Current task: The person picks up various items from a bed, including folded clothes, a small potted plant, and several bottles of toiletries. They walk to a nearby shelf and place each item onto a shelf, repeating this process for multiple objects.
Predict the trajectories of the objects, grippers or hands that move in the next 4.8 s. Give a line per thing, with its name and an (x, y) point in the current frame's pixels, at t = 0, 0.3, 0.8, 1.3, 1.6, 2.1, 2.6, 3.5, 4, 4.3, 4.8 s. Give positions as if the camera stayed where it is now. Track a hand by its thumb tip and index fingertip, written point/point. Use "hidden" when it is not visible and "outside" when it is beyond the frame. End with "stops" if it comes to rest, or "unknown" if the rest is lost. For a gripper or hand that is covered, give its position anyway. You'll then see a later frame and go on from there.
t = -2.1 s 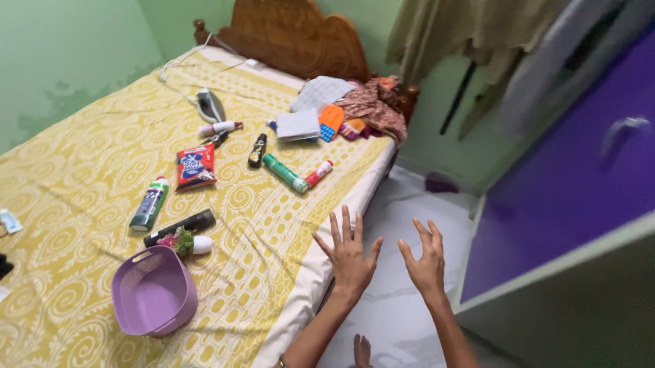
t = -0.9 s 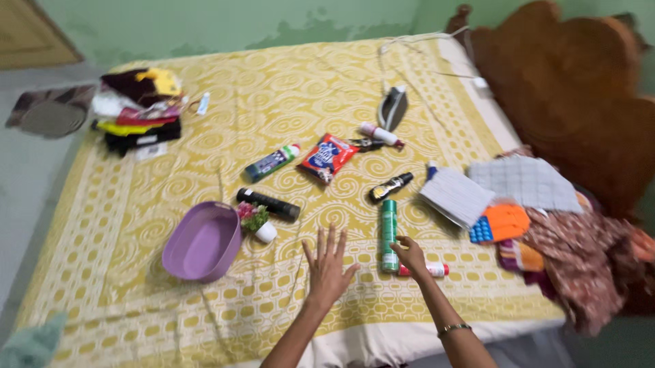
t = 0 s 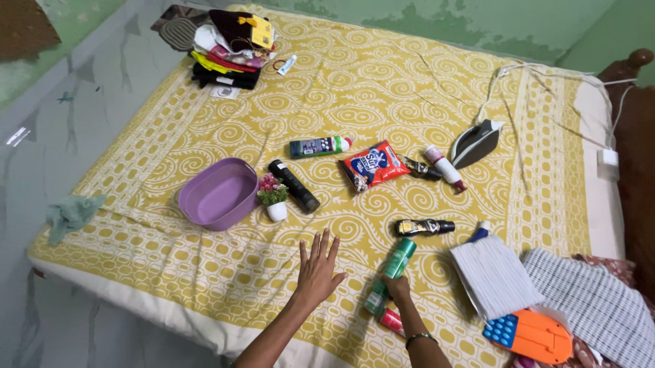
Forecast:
green spray can: (391, 275) (374, 263) (322, 222) (154, 245) (43, 280) outside outside outside outside outside outside
left hand: (346, 276)/(336, 236) (351, 279)/(341, 241) (322, 274)/(291, 237) (174, 290)/(141, 272) (89, 313)/(56, 300) outside outside outside outside outside outside
right hand: (379, 271)/(385, 280) (365, 264)/(369, 263) (310, 249)/(315, 227) (131, 270)/(141, 238) outside outside outside outside outside outside outside

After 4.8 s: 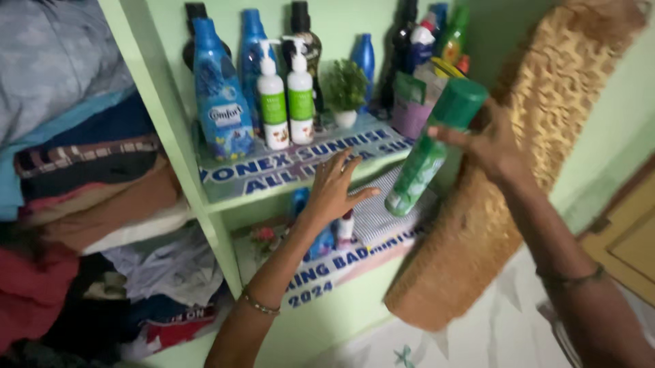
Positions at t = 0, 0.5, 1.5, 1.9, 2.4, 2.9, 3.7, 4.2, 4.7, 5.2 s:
green spray can: (434, 148) (410, 66) (392, 67) (384, 65) (386, 60) (401, 18) stops
small green plant in white pot: (346, 94) (346, 94) (346, 94) (346, 94) (346, 94) (346, 94) (364, 75) (372, 82) (391, 82) (391, 82)
left hand: (377, 195)/(358, 157) (366, 181)/(355, 163) (354, 173)/(341, 157) (354, 171)/(342, 156) (353, 171)/(341, 156) (355, 157)/(342, 141) (354, 155)/(339, 138) (353, 155)/(339, 140) (377, 157)/(361, 137) (461, 238)/(454, 207)
right hand: (435, 135)/(457, 95) (397, 58)/(424, 35) (378, 53)/(412, 33) (368, 53)/(408, 24) (371, 40)/(406, 1) (353, 131)/(368, 110) (348, 119)/(355, 110) (357, 126)/(365, 123) (406, 158)/(419, 134) (518, 274)/(538, 261)

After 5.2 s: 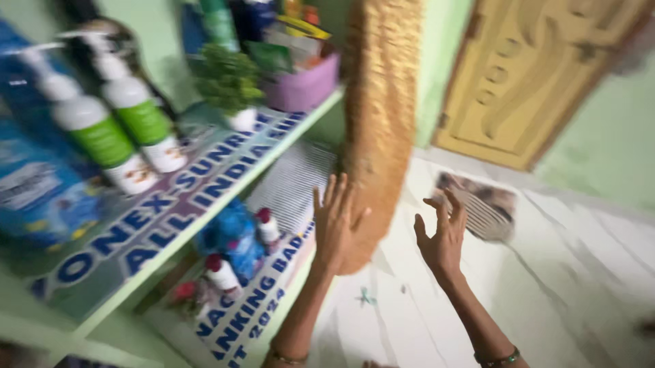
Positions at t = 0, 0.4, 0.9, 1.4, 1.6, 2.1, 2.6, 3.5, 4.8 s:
left hand: (367, 209)/(350, 184) (534, 336)/(522, 283) outside outside outside unknown
right hand: (418, 217)/(428, 201) (575, 338)/(601, 327) outside outside unknown

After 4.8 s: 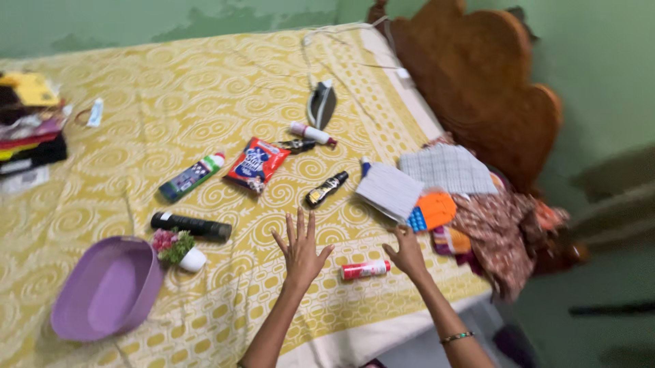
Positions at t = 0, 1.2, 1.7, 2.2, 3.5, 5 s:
folded white striped cloth: (390, 190) (466, 127) (467, 158) (467, 158) (467, 158) hidden
small light blue Softouch bottle: hidden (400, 176) (400, 176) (400, 181) (325, 199) outside
left hand: (332, 249)/(311, 214) (373, 209)/(353, 183) (368, 211)/(347, 185) (367, 219)/(347, 192) (329, 216)/(316, 206) outside
right hand: (384, 246)/(390, 230) (470, 150)/(469, 131) (426, 168)/(438, 155) (389, 207)/(407, 194) (341, 239)/(331, 215) outside

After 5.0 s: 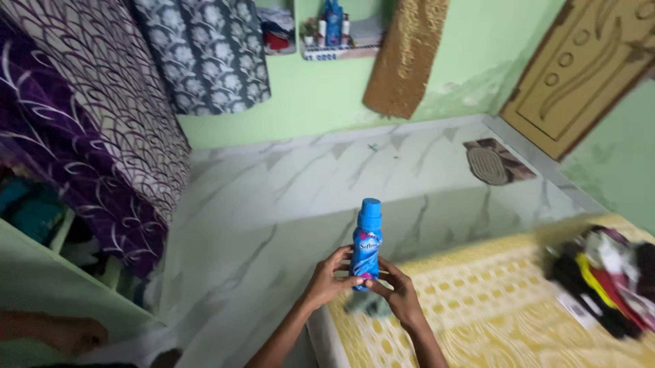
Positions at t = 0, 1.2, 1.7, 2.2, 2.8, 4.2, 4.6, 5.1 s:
small light blue Softouch bottle: (366, 245) (291, 48) outside outside outside outside outside outside
left hand: (361, 280)/(355, 246) (293, 78)/(291, 65) (299, 21)/(298, 11) (313, 12)/(312, 3) outside outside stops
right hand: (367, 285)/(372, 257) (296, 82)/(302, 72) (303, 30)/(308, 21) (313, 22)/(321, 14) outside outside outside outside

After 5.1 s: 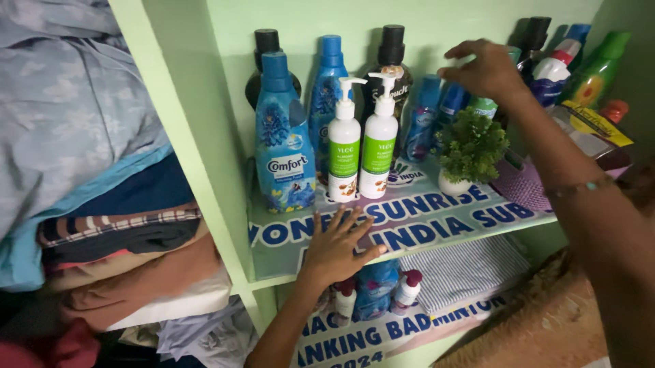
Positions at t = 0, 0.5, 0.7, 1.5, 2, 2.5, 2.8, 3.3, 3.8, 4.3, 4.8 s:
left hand: (384, 251)/(370, 217) (388, 250)/(375, 215) (395, 247)/(380, 213) (375, 353)/(351, 316) outside outside outside unknown
right hand: (439, 74)/(450, 55) (459, 226)/(458, 217) (455, 243)/(454, 236) (470, 337)/(484, 315) outside outside outside unknown

